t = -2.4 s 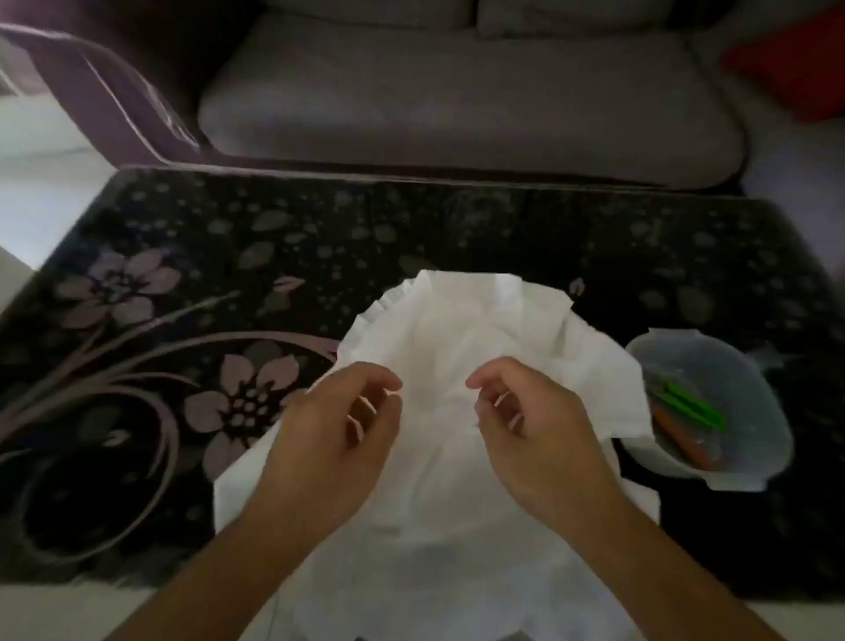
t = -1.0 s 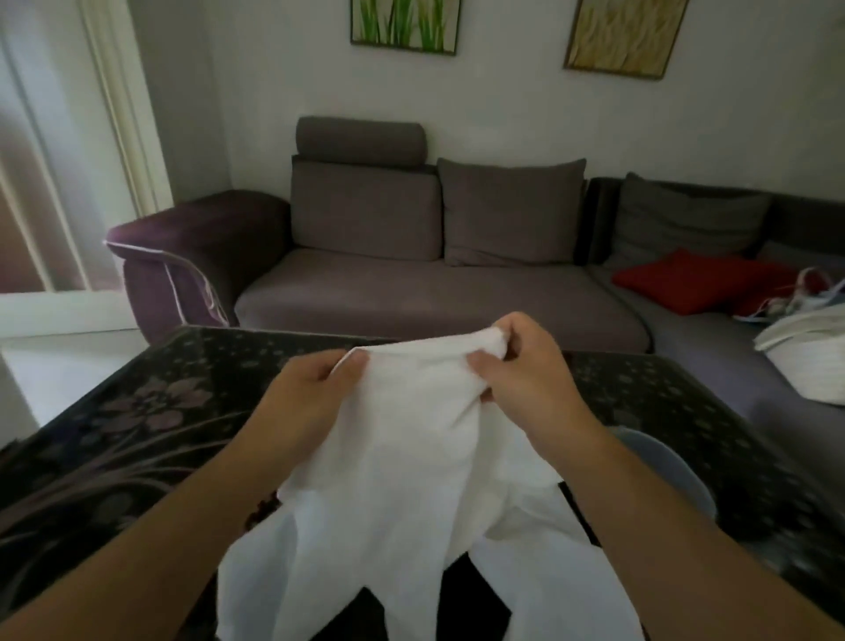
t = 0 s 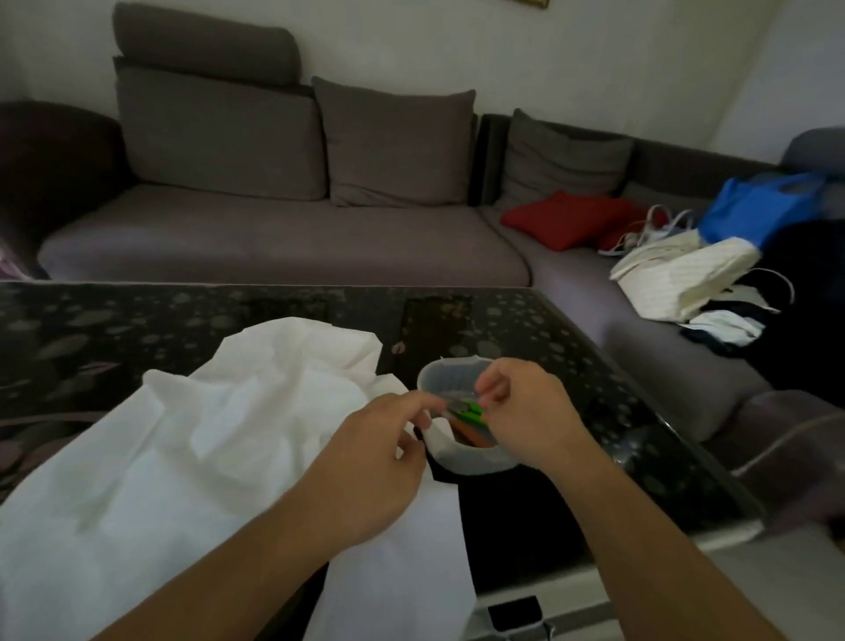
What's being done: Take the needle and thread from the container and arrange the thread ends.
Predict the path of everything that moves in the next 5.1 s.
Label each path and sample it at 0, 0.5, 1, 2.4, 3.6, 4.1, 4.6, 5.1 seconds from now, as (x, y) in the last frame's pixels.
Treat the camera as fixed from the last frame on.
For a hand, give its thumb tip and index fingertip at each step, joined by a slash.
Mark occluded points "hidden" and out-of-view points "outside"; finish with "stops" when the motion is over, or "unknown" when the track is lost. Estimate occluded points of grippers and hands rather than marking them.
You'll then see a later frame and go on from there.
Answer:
white thread spool with green ends: hidden (457, 429) (461, 419) (240, 429) (186, 436) (170, 514) (183, 491) (220, 512)
sewing needle: hidden hidden hidden (272, 376) hidden (223, 598) (270, 616) (281, 620)
left hand: (422, 434)/(452, 406) (431, 446)/(459, 422) (436, 444)/(458, 418) (278, 436)/(289, 410) (221, 428)/(229, 424) (208, 496)/(207, 490) (214, 485)/(212, 477) (253, 510)/(241, 483)
right hand: (488, 407)/(476, 392) (475, 414)/(470, 408) (454, 418)/(453, 399) (309, 388)/(290, 398) (273, 491)/(270, 492) (248, 559)/(241, 558) (287, 578)/(274, 578) (293, 569)/(293, 593)

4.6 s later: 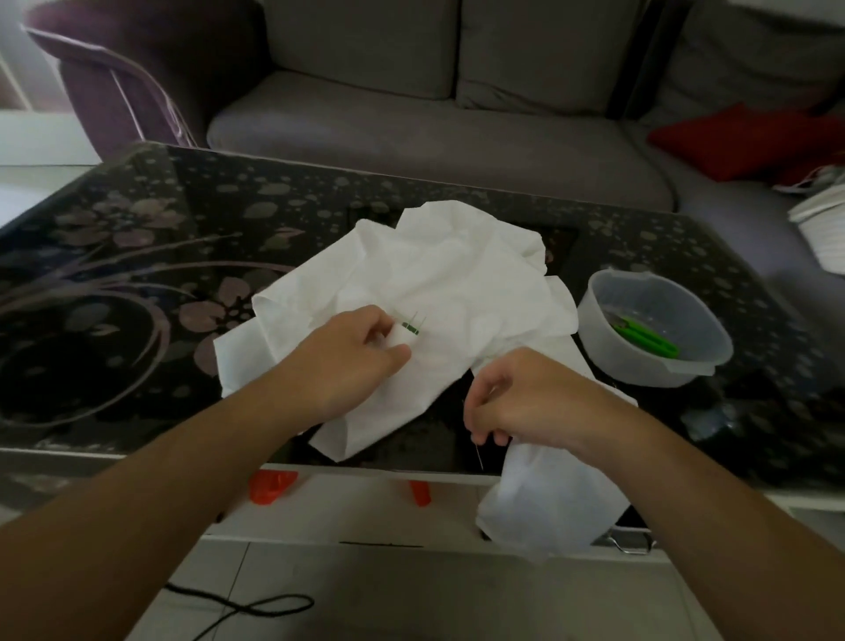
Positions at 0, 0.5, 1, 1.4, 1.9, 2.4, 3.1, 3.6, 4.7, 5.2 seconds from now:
white thread spool with green ends: (400, 338) (437, 359) (449, 355) (472, 330) (474, 323) (465, 321) (449, 326) (446, 345) (428, 348) (434, 347)
left hand: (413, 342)/(405, 337) (453, 368)/(434, 346) (459, 356)/(452, 354) (450, 331)/(478, 326) (469, 324)/(494, 315) (469, 330)/(480, 318) (471, 329)/(461, 313) (465, 363)/(465, 330) (447, 354)/(437, 338) (451, 358)/(450, 330)
right hand: (474, 431)/(464, 428) (471, 427)/(474, 445) (486, 385)/(482, 400) (487, 342)/(487, 313) (512, 317)/(497, 314) (474, 353)/(491, 358) (532, 304)/(537, 314) (587, 258)/(588, 264) (553, 292)/(573, 326) (513, 311)/(514, 340)

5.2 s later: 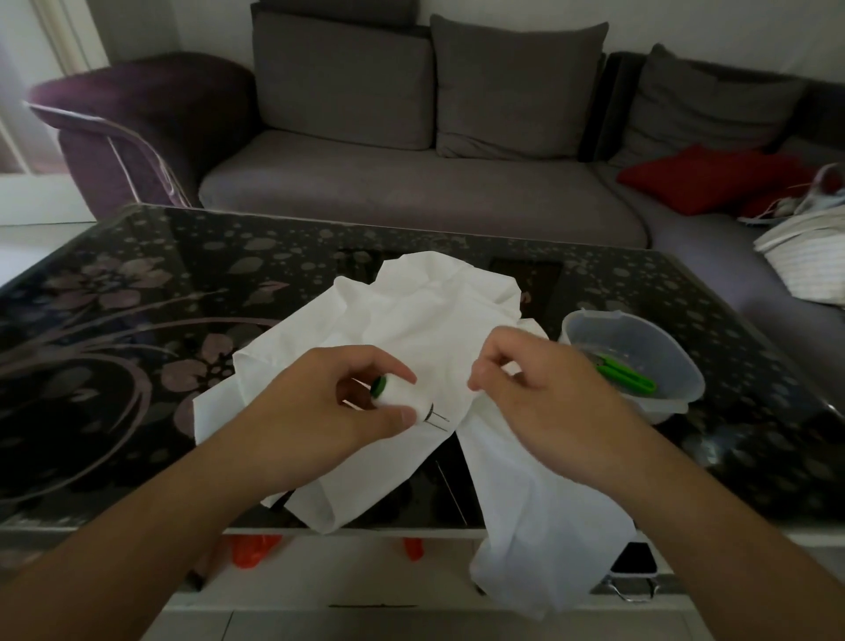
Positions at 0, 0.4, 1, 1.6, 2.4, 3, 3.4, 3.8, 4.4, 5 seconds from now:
white thread spool with green ends: (403, 398) (391, 411) (365, 375) (351, 355) (361, 346) (410, 361) (375, 365) (338, 334) (296, 326) (336, 330)
left hand: (419, 408)/(418, 380) (409, 420)/(407, 394) (384, 373)/(374, 357) (361, 353)/(365, 357) (363, 339)/(366, 343) (406, 357)/(419, 353) (391, 352)/(393, 359) (356, 324)/(357, 332) (303, 306)/(293, 310) (354, 320)/(355, 313)
right hand: (477, 359)/(480, 388) (487, 344)/(496, 373) (490, 377)/(497, 404) (552, 341)/(555, 371) (562, 331)/(567, 329) (436, 384)/(423, 400) (520, 336)/(505, 355) (550, 323)/(538, 336) (623, 319)/(623, 342) (612, 306)/(595, 335)

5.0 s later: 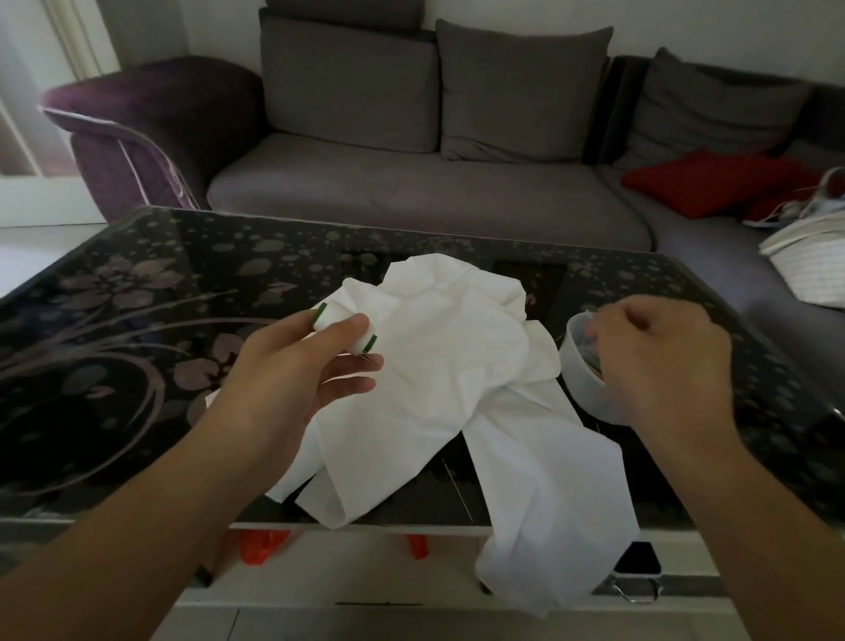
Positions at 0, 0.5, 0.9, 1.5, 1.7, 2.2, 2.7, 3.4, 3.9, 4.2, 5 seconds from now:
white thread spool with green ends: (343, 330) (267, 322) (354, 340) (371, 344) (408, 352) (408, 351) (379, 350) (348, 337) (353, 340) (391, 363) (393, 372)
left hand: (361, 321)/(362, 313) (291, 306)/(279, 306) (380, 334)/(374, 337) (393, 342)/(397, 352) (426, 349)/(439, 361) (421, 344)/(442, 356) (400, 342)/(402, 349) (368, 329)/(368, 339) (375, 332)/(379, 342) (405, 351)/(423, 376) (418, 369)/(431, 384)
right hand: (613, 308)/(596, 336) (595, 344)/(627, 336) (602, 307)/(574, 301) (551, 344)/(538, 252) (509, 375)/(489, 275) (495, 404)/(448, 331) (533, 352)/(512, 356) (631, 328)/(617, 335) (633, 326)/(614, 317) (453, 400)/(420, 356) (470, 371)/(465, 381)

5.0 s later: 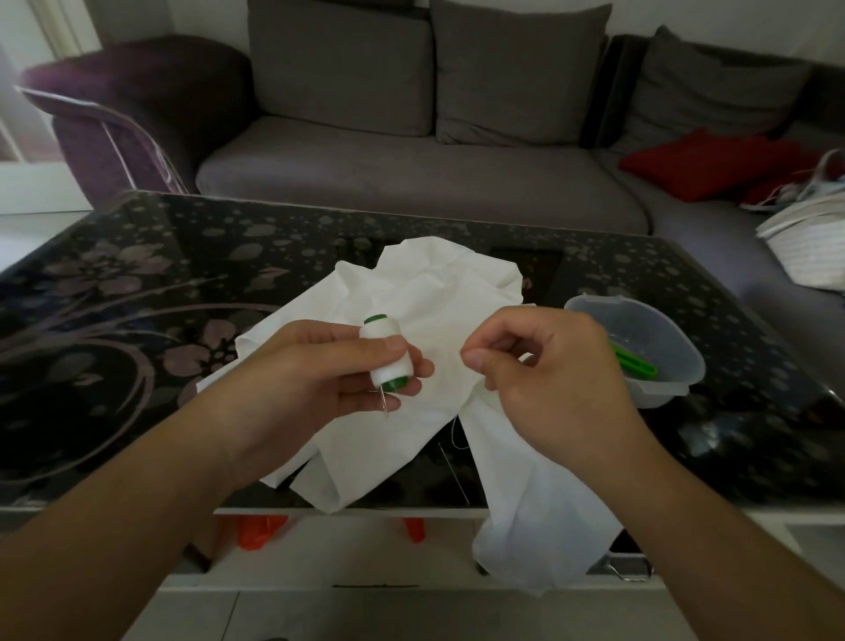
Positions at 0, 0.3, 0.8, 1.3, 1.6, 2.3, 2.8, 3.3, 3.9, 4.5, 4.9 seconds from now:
white thread spool with green ends: (387, 352) (382, 349) (375, 351) (353, 329) (315, 315) (321, 369) (313, 369) hidden hidden (361, 436) (361, 436)
left hand: (412, 348)/(426, 364) (410, 344)/(420, 363) (391, 339)/(412, 361) (368, 315)/(384, 333) (335, 301)/(331, 308) (335, 359)/(337, 368) (328, 361)/(329, 363) (361, 395)/(345, 397) (475, 356)/(480, 336) (393, 356)/(407, 367) (386, 353)/(390, 366)
right hand: (466, 351)/(461, 360) (499, 337)/(493, 343) (524, 328)/(516, 328) (557, 303)/(553, 306) (544, 330)/(538, 329) (577, 298)/(565, 308) (618, 277)/(612, 279) (566, 284)/(539, 288) (480, 334)/(461, 353) (531, 325)/(520, 347) (547, 326)/(534, 347)

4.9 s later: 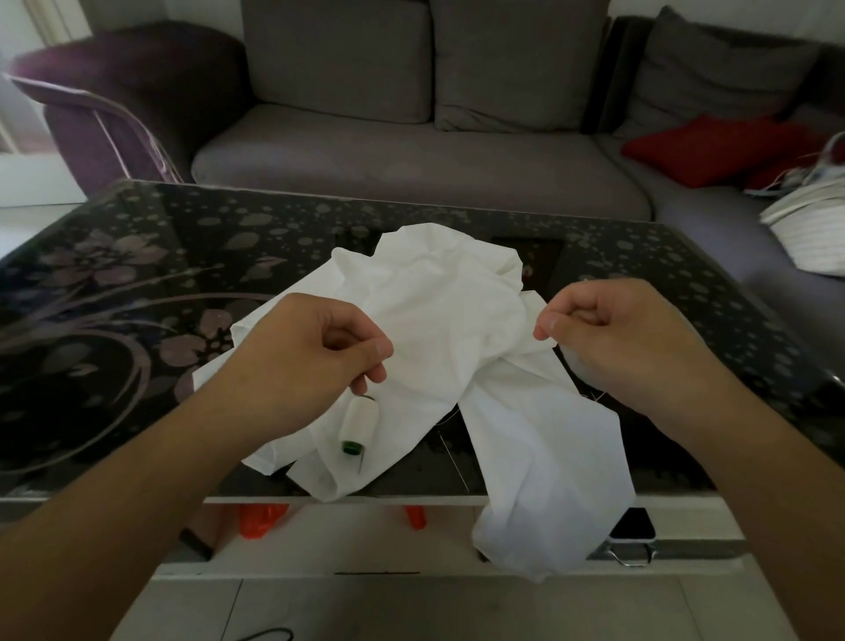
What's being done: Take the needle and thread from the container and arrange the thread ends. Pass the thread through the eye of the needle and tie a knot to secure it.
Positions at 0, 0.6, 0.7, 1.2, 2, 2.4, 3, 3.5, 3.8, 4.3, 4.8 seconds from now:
sewing needle: (453, 463) (453, 463) (453, 463) (453, 463) (453, 463) (453, 463) (453, 463) (448, 452) (450, 425) (457, 356) (444, 319)
left hand: (384, 341)/(388, 353) (360, 322)/(376, 331) (365, 328)/(379, 338) (426, 380)/(429, 396) (422, 371)/(427, 387) (443, 387)/(450, 403) (463, 437)/(455, 455) (431, 508)/(457, 501) (441, 505)/(461, 514) (419, 360)/(424, 354) (405, 341)/(412, 335)
right hand: (548, 312)/(535, 333) (581, 320)/(570, 337) (564, 336)/(558, 331) (469, 372)/(460, 409) (499, 399)/(481, 396) (445, 415)/(426, 385) (508, 382)/(500, 400) (512, 400)/(504, 418) (512, 404)/(504, 422) (512, 359)/(500, 372) (474, 312)/(469, 330)

